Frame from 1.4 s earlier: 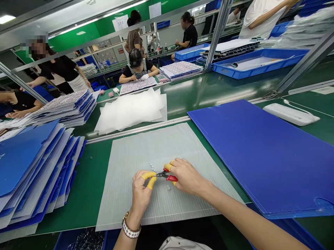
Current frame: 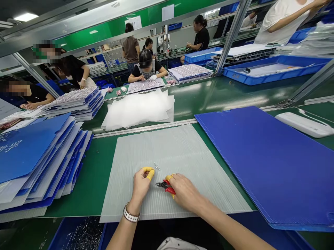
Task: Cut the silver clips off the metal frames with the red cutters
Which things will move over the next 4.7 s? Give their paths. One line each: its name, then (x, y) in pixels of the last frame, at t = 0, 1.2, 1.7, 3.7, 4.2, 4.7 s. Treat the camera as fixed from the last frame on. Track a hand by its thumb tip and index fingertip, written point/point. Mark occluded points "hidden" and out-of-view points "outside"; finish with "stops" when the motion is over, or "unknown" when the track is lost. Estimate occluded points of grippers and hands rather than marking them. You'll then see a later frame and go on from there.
red cutters: (166, 186) (183, 140) (190, 149) hidden hidden (190, 150)
bunch of silver clips: (157, 166) (182, 149) (182, 149) hidden (177, 148) (177, 148)
left hand: (153, 170)/(154, 170) (154, 167)/(157, 172) (154, 159)/(157, 161) unknown
right hand: (174, 188)/(169, 187) (184, 145)/(184, 142) (190, 153)/(189, 149) unknown

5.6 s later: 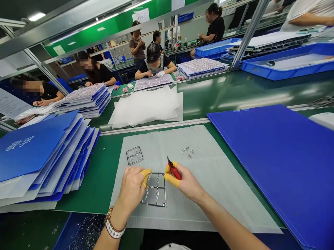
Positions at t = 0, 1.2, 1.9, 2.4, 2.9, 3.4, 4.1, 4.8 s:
red cutters: (174, 169) (173, 208) (165, 186) (165, 186) (165, 184) (165, 184) (169, 178) (171, 177)
metal frame with clips: (154, 190) (159, 183) (157, 186) (157, 185) stops
left hand: (145, 176)/(151, 173) (144, 168)/(162, 164) (147, 173)/(159, 166) (147, 173)/(159, 166) (147, 172)/(159, 165) (148, 172)/(158, 166) (146, 171)/(159, 165) (149, 172)/(161, 166)
right hand: (164, 175)/(166, 174) (175, 197)/(170, 196) (164, 188)/(169, 185) (164, 188)/(169, 185) (165, 187)/(170, 185) (164, 188)/(169, 183) (168, 182)/(173, 176) (168, 179)/(175, 176)

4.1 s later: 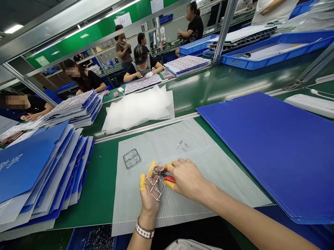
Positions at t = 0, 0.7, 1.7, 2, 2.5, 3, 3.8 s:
red cutters: (166, 176) (168, 175) (166, 187) (166, 188) (166, 188) (169, 179) (169, 179)
right hand: (165, 179)/(170, 173) (166, 177)/(172, 172) (168, 191)/(172, 185) (168, 190)/(171, 184) (168, 190)/(171, 186) (170, 181)/(174, 176) (172, 181)/(175, 177)

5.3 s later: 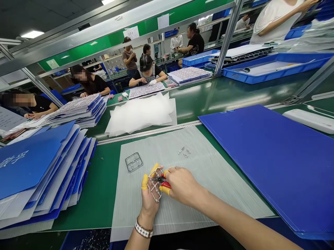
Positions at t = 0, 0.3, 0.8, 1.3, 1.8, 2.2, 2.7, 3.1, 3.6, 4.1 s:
red cutters: (164, 182) (163, 183) (163, 183) (168, 179) (168, 176) (171, 176) (171, 181) (170, 182) (166, 188) (165, 188)
right hand: (161, 185)/(167, 180) (161, 187)/(166, 181) (160, 186)/(167, 180) (166, 182)/(172, 177) (167, 179)/(173, 174) (170, 180)/(175, 175) (171, 184)/(176, 180) (170, 185)/(175, 180) (166, 191)/(172, 184) (165, 191)/(170, 187)

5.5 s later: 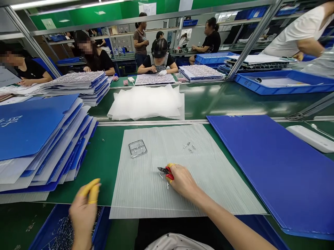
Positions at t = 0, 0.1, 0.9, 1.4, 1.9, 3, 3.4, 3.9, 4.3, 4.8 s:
red cutters: (167, 172) (168, 172) (182, 172) (184, 166) (186, 167) (185, 169) (187, 174) (188, 176) (190, 173) (188, 173)
small silver clip: hidden hidden (163, 173) (173, 169) (173, 168) (171, 166) (174, 171) stops
left hand: (98, 188)/(94, 181) (132, 180)/(132, 174) (165, 175)/(167, 170) (176, 170)/(171, 167) (173, 167)/(169, 164) (171, 167)/(167, 165) (174, 172)/(173, 170) (177, 175)/(176, 172) (177, 171)/(173, 169) (178, 172)/(173, 170)
right hand: (171, 175)/(169, 174) (172, 174)/(169, 174) (186, 175)/(181, 171) (177, 169)/(175, 162) (179, 167)/(177, 159) (185, 173)/(186, 171) (189, 176)/(188, 172) (193, 178)/(192, 177) (193, 175)/(191, 172) (192, 175)/(188, 171)

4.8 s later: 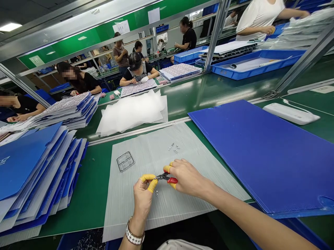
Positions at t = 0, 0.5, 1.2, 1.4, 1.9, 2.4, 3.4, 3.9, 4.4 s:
red cutters: (168, 178) (168, 179) (167, 170) (168, 170) (173, 172) (154, 192) (161, 178) (162, 171) (164, 173)
small silver clip: (157, 178) (157, 179) (158, 175) (160, 174) (165, 158) stops
small silver clip: (157, 192) (157, 192) (157, 192) (157, 192) (157, 192) hidden hidden (154, 179) (154, 177)
left hand: (157, 179)/(154, 177) (156, 181)/(155, 178) (159, 176)/(156, 173) (161, 174)/(158, 172) (155, 159)/(158, 158) (150, 179)/(153, 179) (140, 171)/(140, 171) (148, 181)/(149, 179) (152, 181)/(153, 178)
right hand: (171, 179)/(168, 175) (172, 181)/(169, 178) (162, 177)/(162, 172) (163, 174)/(162, 169) (172, 175)/(169, 170) (160, 193)/(157, 189) (162, 182)/(158, 180) (157, 176)/(155, 170) (155, 175)/(155, 169)

